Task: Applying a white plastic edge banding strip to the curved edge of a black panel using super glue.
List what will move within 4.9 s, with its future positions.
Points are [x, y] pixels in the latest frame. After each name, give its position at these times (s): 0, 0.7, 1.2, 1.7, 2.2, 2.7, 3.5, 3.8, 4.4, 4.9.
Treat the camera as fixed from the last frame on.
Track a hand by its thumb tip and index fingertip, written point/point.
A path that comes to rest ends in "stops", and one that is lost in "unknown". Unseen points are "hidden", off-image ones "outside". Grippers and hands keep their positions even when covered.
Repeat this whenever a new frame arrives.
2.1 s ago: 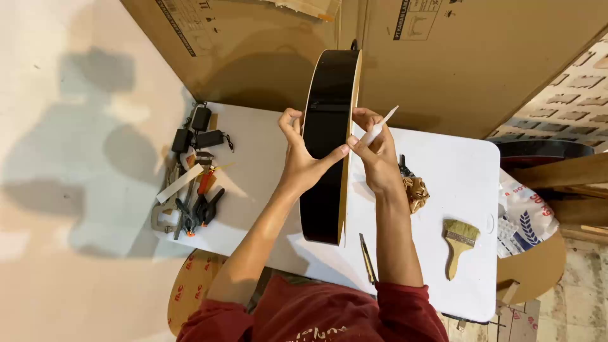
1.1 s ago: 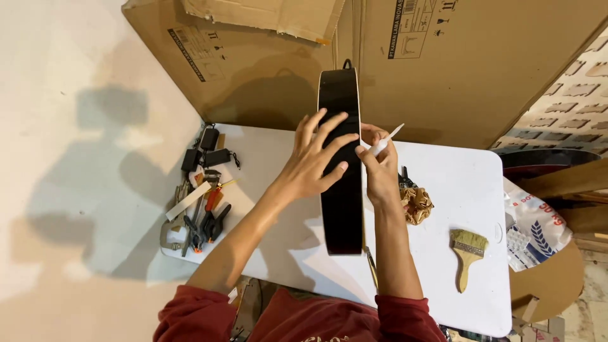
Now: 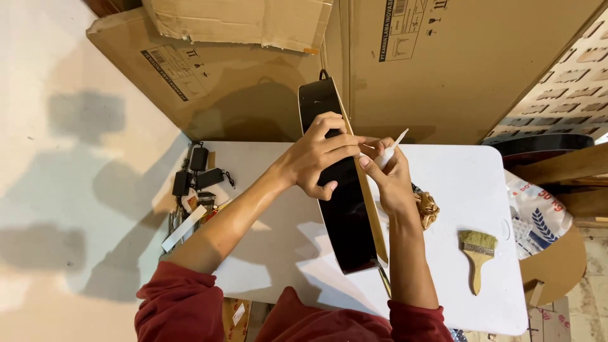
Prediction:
small white super glue bottle: [387, 154] [380, 158] [373, 164] [379, 167] [376, 164] [385, 169] [381, 168] [385, 167] [382, 169] [387, 167]
white plastic edge banding strip: [365, 156] [358, 157] [353, 160] [362, 163] [359, 163] [368, 166] stops
left hand: [340, 189]/[359, 158] [332, 189]/[352, 163] [329, 201]/[345, 173] [335, 195]/[361, 164] [333, 192]/[360, 163] [337, 194]/[366, 168] [339, 198]/[368, 170] [343, 201]/[369, 171] stops
right hand: [360, 157]/[379, 155] [352, 164]/[372, 158] [349, 166]/[365, 164] [357, 166]/[372, 167] [356, 167]/[368, 164] [365, 174]/[377, 170] [361, 176]/[375, 167] [363, 176]/[378, 166] [360, 179]/[376, 167] [360, 173]/[379, 166]

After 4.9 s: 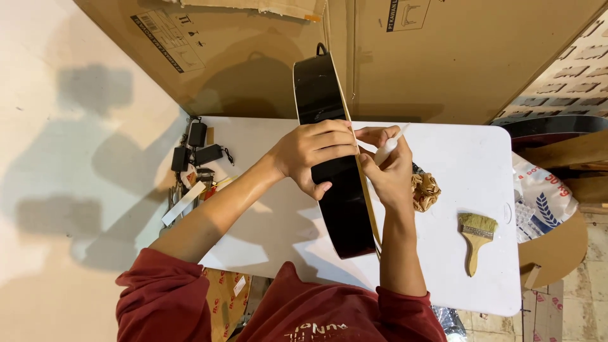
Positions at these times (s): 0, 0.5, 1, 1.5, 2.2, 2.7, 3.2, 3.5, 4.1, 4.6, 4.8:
black curved guitar-body panel: [335, 157] [333, 157] [328, 156] [330, 156] [337, 161] [326, 155] [342, 153] [346, 152] [347, 149] [343, 151] [339, 150]
small white super glue bottle: [387, 148] [385, 150] [378, 154] [380, 156] [373, 109] [367, 120] [386, 112] [396, 116] [397, 118] [396, 120] [388, 123]
white plastic edge banding strip: [366, 146] [363, 150] [355, 151] [362, 156] [364, 144] [346, 129] [359, 122] [367, 119] [367, 119] [368, 123] [363, 123]
left hand: [334, 186]/[362, 151] [330, 181]/[352, 153] [322, 183]/[351, 156] [328, 190]/[363, 159] [335, 198]/[347, 172] [322, 163]/[336, 134] [330, 160]/[359, 122] [338, 158]/[361, 124] [345, 157]/[360, 122] [338, 160]/[355, 126] [336, 158]/[352, 125]
right hand: [358, 154]/[378, 147] [356, 155]/[376, 149] [349, 157]/[369, 154] [353, 160]/[373, 157] [353, 125]/[363, 112] [341, 132]/[358, 121] [357, 121]/[377, 114] [365, 121]/[383, 118] [365, 120]/[387, 121] [362, 126]/[385, 122] [357, 126]/[379, 123]

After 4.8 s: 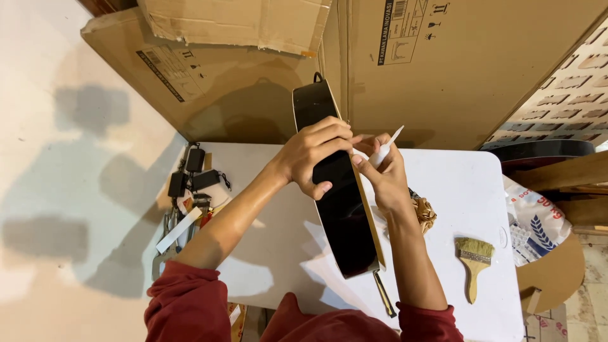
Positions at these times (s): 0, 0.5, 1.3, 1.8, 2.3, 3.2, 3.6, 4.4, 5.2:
black curved guitar-body panel: [336, 179] [332, 182] [330, 184] [333, 185] [333, 185] [324, 188] [326, 190] [327, 192] [338, 187]
small white super glue bottle: [383, 152] [378, 157] [372, 162] [374, 162] [380, 154] [363, 163] [363, 163] [377, 147] [376, 152]
white plastic edge banding strip: [359, 153] [356, 158] [350, 161] [353, 161] [355, 157] [344, 163] [344, 165] [352, 161] [356, 160]
left hand: [333, 187]/[349, 155] [325, 195]/[323, 162] [320, 198]/[345, 156] [324, 199]/[348, 156] [328, 194]/[348, 159] [309, 201]/[304, 170] [314, 204]/[326, 169] [321, 206]/[324, 178] [338, 189]/[352, 161]
right hand: [353, 155]/[374, 152] [348, 159]/[368, 157] [343, 161]/[362, 161] [347, 162]/[366, 161] [350, 158]/[370, 155] [337, 165]/[354, 162] [338, 166]/[354, 162] [359, 150]/[364, 152] [359, 158]/[368, 149]

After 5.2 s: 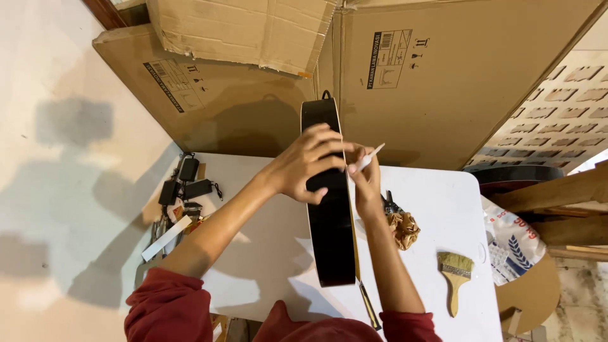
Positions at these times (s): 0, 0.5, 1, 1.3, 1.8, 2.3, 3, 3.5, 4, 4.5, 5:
black curved guitar-body panel: [330, 192] [332, 187] [336, 187] [340, 187] [332, 178] [319, 173] [305, 174] [303, 173] [304, 171] [307, 172] [308, 175]
small white super glue bottle: [365, 161] [367, 152] [373, 151] [376, 154] [368, 149] [355, 152] [340, 159] [338, 159] [339, 159] [343, 161] [355, 136]
white plastic edge banding strip: [347, 168] [350, 164] [356, 165] [359, 158] [352, 149] [337, 148] [322, 151] [321, 151] [323, 151] [329, 157] [329, 150]
left hand: [330, 192]/[343, 167] [356, 193]/[334, 139] [351, 190]/[342, 144] [344, 187]/[358, 156] [322, 183]/[331, 153] [312, 178]/[313, 150] [292, 182]/[288, 157] [292, 181]/[288, 157] [294, 182]/[294, 158] [300, 186]/[301, 161] [302, 186]/[302, 159]
right hand: [350, 166]/[358, 159] [347, 158]/[361, 153] [353, 157]/[365, 151] [355, 158]/[368, 152] [348, 153]/[362, 147] [334, 158]/[351, 152] [320, 160]/[337, 157] [317, 160]/[335, 156] [322, 160]/[338, 158] [322, 162]/[340, 159] [339, 139]/[346, 137]

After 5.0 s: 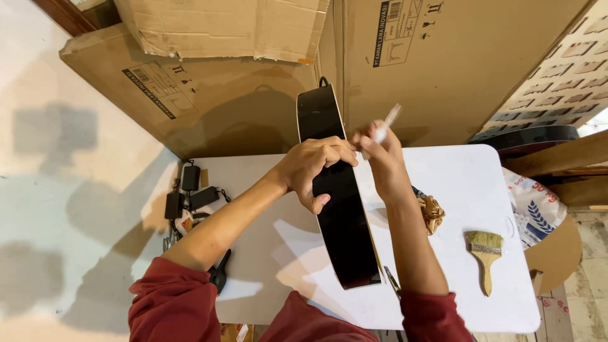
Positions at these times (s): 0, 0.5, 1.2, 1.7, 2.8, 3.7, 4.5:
black curved guitar-body panel: [337, 187] [335, 191] [342, 188] [338, 189] [337, 189] [346, 189] [352, 189]
small white super glue bottle: [381, 133] [366, 131] [384, 147] [374, 158] [365, 166] [372, 165] [378, 166]
left hand: [332, 201]/[327, 169] [329, 210]/[326, 177] [333, 193]/[344, 169] [328, 198]/[326, 175] [321, 207]/[310, 182] [328, 209]/[316, 184] [335, 210]/[326, 185]
right hand: [363, 138]/[370, 135] [346, 135]/[357, 131] [358, 158]/[374, 147] [347, 166]/[366, 157] [340, 171]/[358, 164] [346, 171]/[363, 164] [352, 171]/[365, 162]

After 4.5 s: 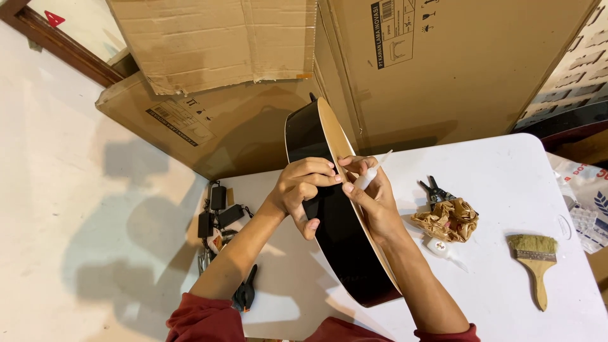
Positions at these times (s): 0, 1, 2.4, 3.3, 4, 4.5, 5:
black curved guitar-body panel: [341, 202] [338, 208] [353, 210] [362, 233] [365, 211] [365, 208] [363, 212]
small white super glue bottle: [369, 176] [368, 183] [379, 142] hidden [403, 176] [404, 174] [403, 184]
white plastic edge banding strip: [350, 175] [352, 182] [361, 148] [382, 210] [384, 185] [386, 180] [382, 186]
left hand: [322, 226]/[313, 201] [327, 229]/[323, 201] [344, 184]/[340, 158] [364, 236]/[356, 200] [360, 208]/[373, 175] [359, 206]/[380, 184] [369, 224]/[375, 195]
right hand: [341, 183]/[356, 172] [344, 188]/[362, 179] [352, 147]/[365, 143] [413, 294]/[419, 276] [382, 187]/[377, 157] [386, 178]/[380, 155] [380, 187]/[376, 163]

